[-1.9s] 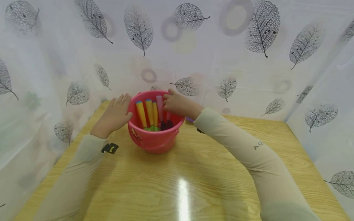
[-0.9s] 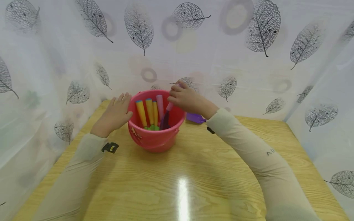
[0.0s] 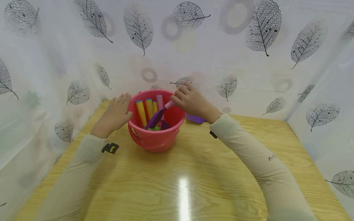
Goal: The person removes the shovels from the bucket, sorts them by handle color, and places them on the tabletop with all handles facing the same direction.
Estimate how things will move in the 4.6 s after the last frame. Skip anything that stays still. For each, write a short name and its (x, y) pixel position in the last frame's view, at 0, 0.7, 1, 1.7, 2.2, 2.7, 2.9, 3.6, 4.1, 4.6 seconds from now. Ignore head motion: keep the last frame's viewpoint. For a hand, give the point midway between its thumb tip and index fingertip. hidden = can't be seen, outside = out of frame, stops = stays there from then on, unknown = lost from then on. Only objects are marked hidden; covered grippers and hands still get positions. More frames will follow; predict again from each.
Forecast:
purple shovel with pink handle: (164, 109) (168, 104) (173, 102) (188, 93) (196, 97) (206, 98) (209, 99) (214, 103) (211, 113) (208, 120)
right hand: (174, 98) (179, 96) (185, 96) (203, 91) (209, 95) (217, 100) (220, 99) (224, 103) (221, 114) (219, 122)

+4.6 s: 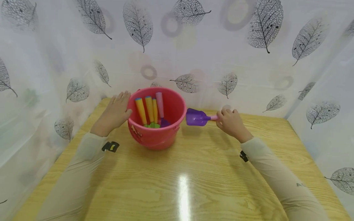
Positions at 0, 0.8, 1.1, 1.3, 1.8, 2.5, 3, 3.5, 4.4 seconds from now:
purple shovel with pink handle: (209, 118) (207, 126) stops
right hand: (219, 119) (216, 127) (216, 128) (216, 127) (214, 127) stops

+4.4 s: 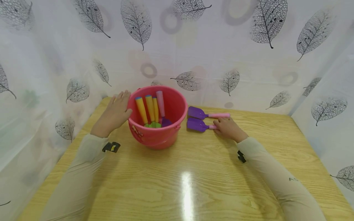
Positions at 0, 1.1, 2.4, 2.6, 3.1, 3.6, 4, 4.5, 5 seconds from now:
right hand: (216, 128) (214, 127) (202, 101) (197, 97) (181, 94) (170, 99) (164, 99) (158, 104) (158, 105)

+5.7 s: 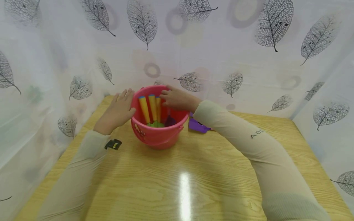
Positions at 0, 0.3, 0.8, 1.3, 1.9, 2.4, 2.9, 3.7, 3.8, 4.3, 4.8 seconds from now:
purple shovel with pink handle: (169, 114) (170, 114) (170, 114) (169, 113) (170, 109) (169, 105) (171, 102) (172, 98) stops
right hand: (166, 106) (168, 111) (167, 109) (168, 107) (169, 102) (170, 98) (176, 93) (182, 91) (182, 90) (183, 90) (185, 92)

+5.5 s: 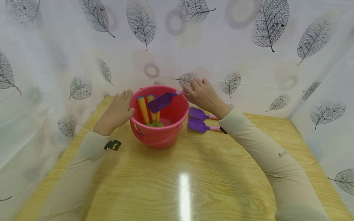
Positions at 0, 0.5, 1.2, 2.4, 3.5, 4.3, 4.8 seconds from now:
purple shovel with pink handle: (175, 94) (177, 94) (185, 94) (202, 95) (212, 100) (214, 105) (215, 106)
right hand: (185, 90) (187, 91) (196, 92) (213, 96) (224, 103) (225, 109) (226, 110)

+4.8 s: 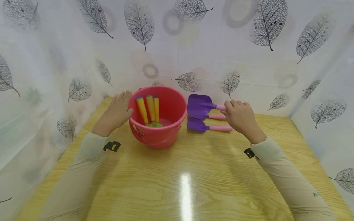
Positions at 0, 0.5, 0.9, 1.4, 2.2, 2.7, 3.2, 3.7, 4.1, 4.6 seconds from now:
purple shovel with pink handle: (214, 106) (215, 107) (215, 108) (214, 111) (213, 117) (213, 119) (213, 121) (212, 124) (213, 126) (213, 129)
right hand: (225, 110) (226, 110) (226, 112) (225, 114) (225, 120) (224, 121) (224, 123) (223, 126) (223, 127) (222, 130)

